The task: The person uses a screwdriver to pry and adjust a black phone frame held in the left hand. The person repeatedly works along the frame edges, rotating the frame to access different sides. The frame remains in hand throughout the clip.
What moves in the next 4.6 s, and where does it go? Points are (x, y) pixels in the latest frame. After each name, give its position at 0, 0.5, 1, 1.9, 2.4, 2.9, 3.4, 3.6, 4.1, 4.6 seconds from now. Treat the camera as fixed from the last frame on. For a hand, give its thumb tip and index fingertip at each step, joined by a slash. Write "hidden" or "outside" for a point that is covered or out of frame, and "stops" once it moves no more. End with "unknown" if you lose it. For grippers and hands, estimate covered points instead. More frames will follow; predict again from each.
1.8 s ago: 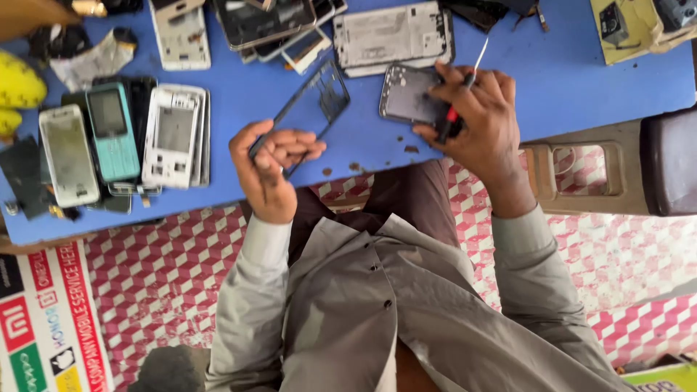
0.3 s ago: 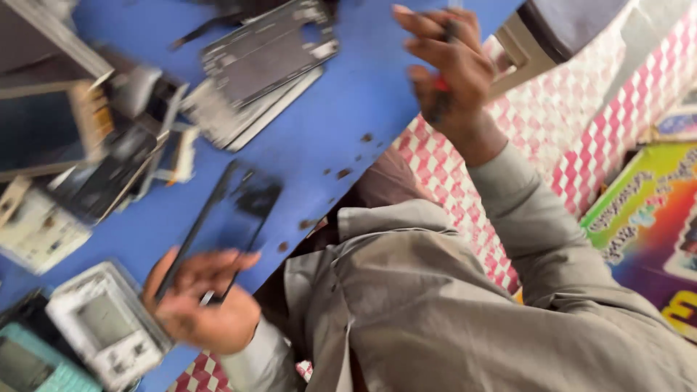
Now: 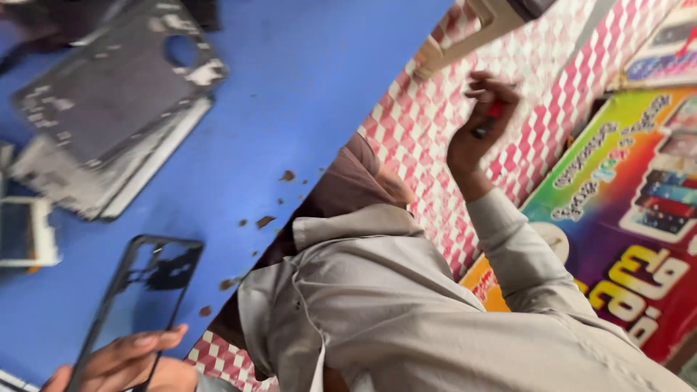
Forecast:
black phone frame: (133, 321) (106, 365) (83, 332) (121, 280) (131, 302) (129, 318) (126, 315) (125, 310) (104, 317) (88, 331)
red and black screwdriver: (493, 112) (429, 156) (431, 171) hidden hidden (440, 191) (193, 343) (212, 329) (211, 327) (217, 322)
left hand: (54, 353)/(139, 317) (64, 373)/(135, 347) outside/(52, 308) (63, 377)/(53, 322) (70, 379)/(92, 316) outside/(83, 307) outside/(107, 293) outside/(116, 294) outside/(108, 299) outside/(98, 302)
right hand: (493, 87)/(489, 75) (410, 169)/(404, 157) (418, 163)/(415, 163) (357, 136)/(354, 130) (328, 141)/(323, 135) (426, 209)/(406, 206) (191, 369)/(176, 348) (201, 349)/(179, 341) (190, 342)/(171, 347) (191, 332)/(178, 338)

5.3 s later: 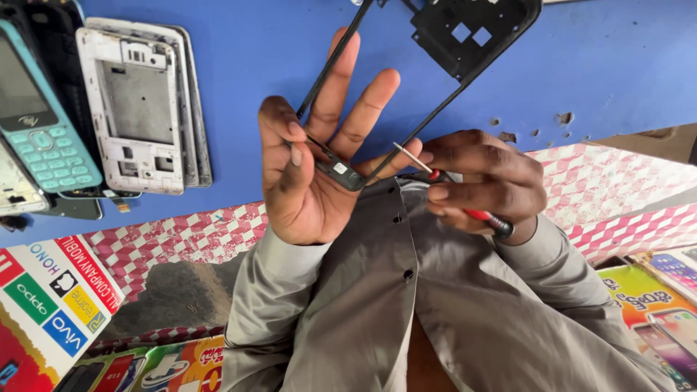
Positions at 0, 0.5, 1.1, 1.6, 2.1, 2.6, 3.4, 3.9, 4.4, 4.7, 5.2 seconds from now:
black phone frame: (414, 71) (364, 56) (347, 59) (330, 68) (314, 75) (314, 80) (348, 80) (358, 83) (356, 82) (352, 82) (350, 83)
red and black screwdriver: (457, 198) (455, 198) (468, 203) (461, 198) (451, 206) (470, 194) (492, 192) (493, 192) (478, 201) (475, 207) (484, 198)
left hand: (302, 146)/(299, 134) (321, 131)/(275, 33) (321, 147)/(311, 47) (349, 152)/(377, 127) (349, 149)/(375, 111) (351, 147)/(349, 66) (365, 142)/(381, 80) (367, 135)/(388, 80) (370, 132)/(389, 73) (371, 133)/(385, 72) (365, 171)/(407, 95)
right hand: (428, 203)/(438, 188) (420, 191)/(424, 187) (434, 196)/(435, 184) (428, 176)/(430, 175) (408, 186)/(421, 175) (424, 186)/(435, 169) (439, 176)/(456, 169) (433, 171)/(452, 167) (426, 164)/(440, 172) (421, 170)/(438, 175) (436, 201)/(451, 175)

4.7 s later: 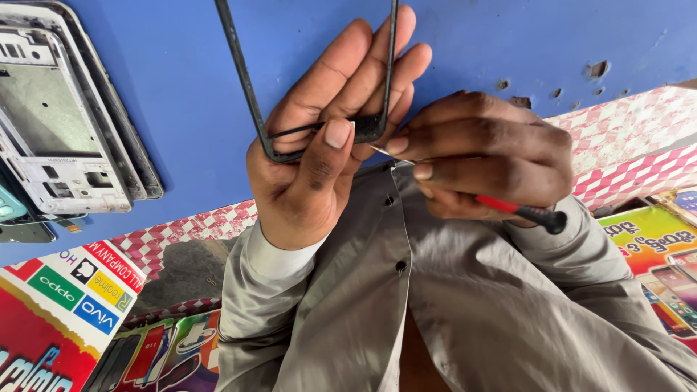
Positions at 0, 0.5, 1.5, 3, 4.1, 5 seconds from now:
black phone frame: (310, 52) (298, 61) (252, 144) (329, 54) (308, 74) (333, 78)
red and black screwdriver: (479, 198) (490, 189) (497, 203) (531, 123) (528, 87) (533, 77)
left hand: (342, 120)/(355, 32) (331, 180)/(382, 66) (341, 290)/(383, 130) (358, 236)/(401, 97) (376, 169)/(391, 149) (390, 171)/(408, 149)
right hand: (412, 154)/(432, 163) (431, 194)/(449, 162) (434, 181)/(451, 197) (456, 141)/(483, 111) (449, 94)/(473, 59) (459, 75)/(477, 47)

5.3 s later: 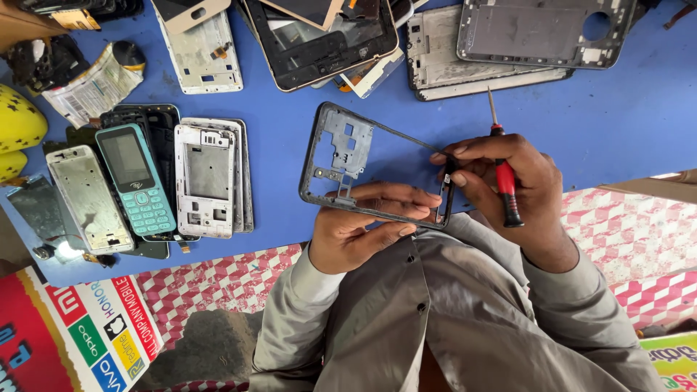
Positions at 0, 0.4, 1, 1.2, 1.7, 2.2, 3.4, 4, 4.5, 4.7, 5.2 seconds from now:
black phone frame: (377, 167) (380, 164) (385, 148) (384, 147) (383, 143) (407, 167) (386, 201) (382, 187) (421, 125) (425, 124) (429, 129)
red and black screwdriver: (502, 171) (508, 165) (519, 175) (520, 178) (516, 186) (535, 190) (473, 231) (433, 234) (420, 239) (421, 242) (436, 241)
left hand: (411, 227)/(425, 210) (409, 219)/(423, 207) (398, 202)/(412, 185) (395, 200)/(409, 183) (391, 199)/(401, 173) (340, 189)/(360, 140) (311, 196)/(386, 148) (351, 195)/(373, 146) (360, 198)/(364, 167) (352, 196)/(370, 141) (365, 202)/(375, 142)
right hand: (456, 170)/(466, 152) (460, 167)/(471, 148) (466, 177)/(485, 162) (465, 181)/(485, 164) (462, 191)/(480, 172) (482, 195)/(495, 176) (457, 270)/(424, 208) (398, 208)/(401, 198) (388, 205)/(383, 207) (386, 211)/(386, 213) (397, 209)/(401, 214)

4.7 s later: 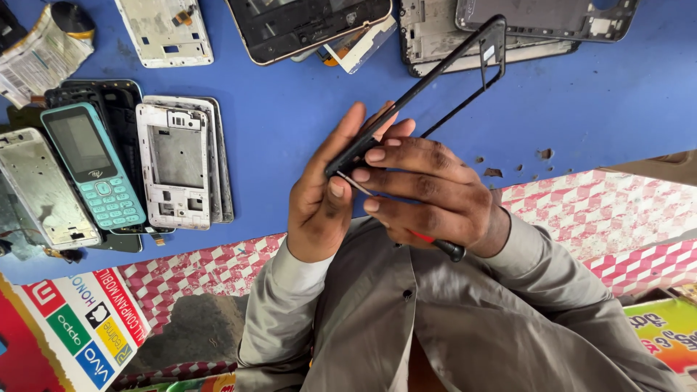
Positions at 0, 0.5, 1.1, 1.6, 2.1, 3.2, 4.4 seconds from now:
red and black screwdriver: (414, 231) (429, 230) (428, 227) (437, 222) (432, 229) (433, 233) (434, 235)
left hand: (340, 184)/(359, 122) (354, 190)/(365, 123) (356, 187)/(362, 125) (361, 187)/(363, 125) (361, 184)/(361, 127) (367, 179)/(364, 132) (369, 178)/(366, 127)
right hand: (376, 198)/(376, 201) (388, 196)/(393, 202) (394, 197)/(394, 200) (396, 201)/(404, 200) (389, 205)/(397, 203) (388, 208)/(399, 204) (385, 221)/(395, 213)

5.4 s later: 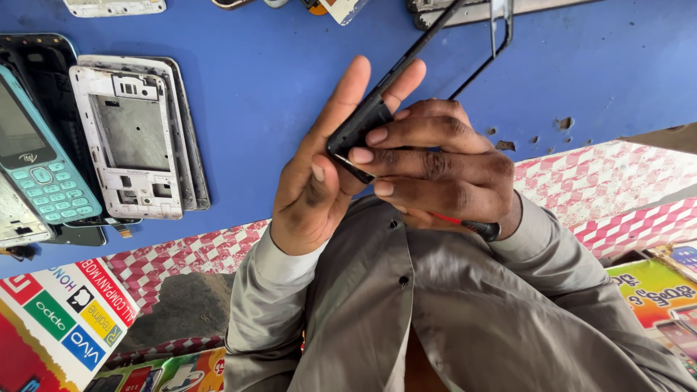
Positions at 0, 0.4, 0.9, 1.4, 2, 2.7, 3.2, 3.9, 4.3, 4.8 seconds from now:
black phone frame: (427, 74) (436, 69) (437, 72) (440, 72) (443, 76) (441, 73) (435, 72) (428, 69) (439, 72) (429, 72)
red and black screwdriver: (433, 213) (440, 210) (445, 212) (445, 221) (448, 222) (452, 221) (449, 212) (451, 220) stops
left hand: (315, 166)/(364, 58) (336, 168)/(373, 85) (338, 170)/(373, 90) (341, 176)/(372, 85) (342, 176)/(375, 88) (347, 177)/(373, 86) (348, 176)/(369, 86) (346, 173)/(360, 88) (344, 176)/(363, 89) (353, 171)/(362, 91)
right hand: (374, 188)/(387, 186) (380, 177)/(399, 182) (390, 180)/(401, 187) (390, 195)/(407, 194) (389, 190)/(403, 196) (392, 182)/(408, 195) (395, 181)/(403, 183) (390, 186)/(402, 193) (392, 192)/(412, 195) (394, 178)/(412, 188)

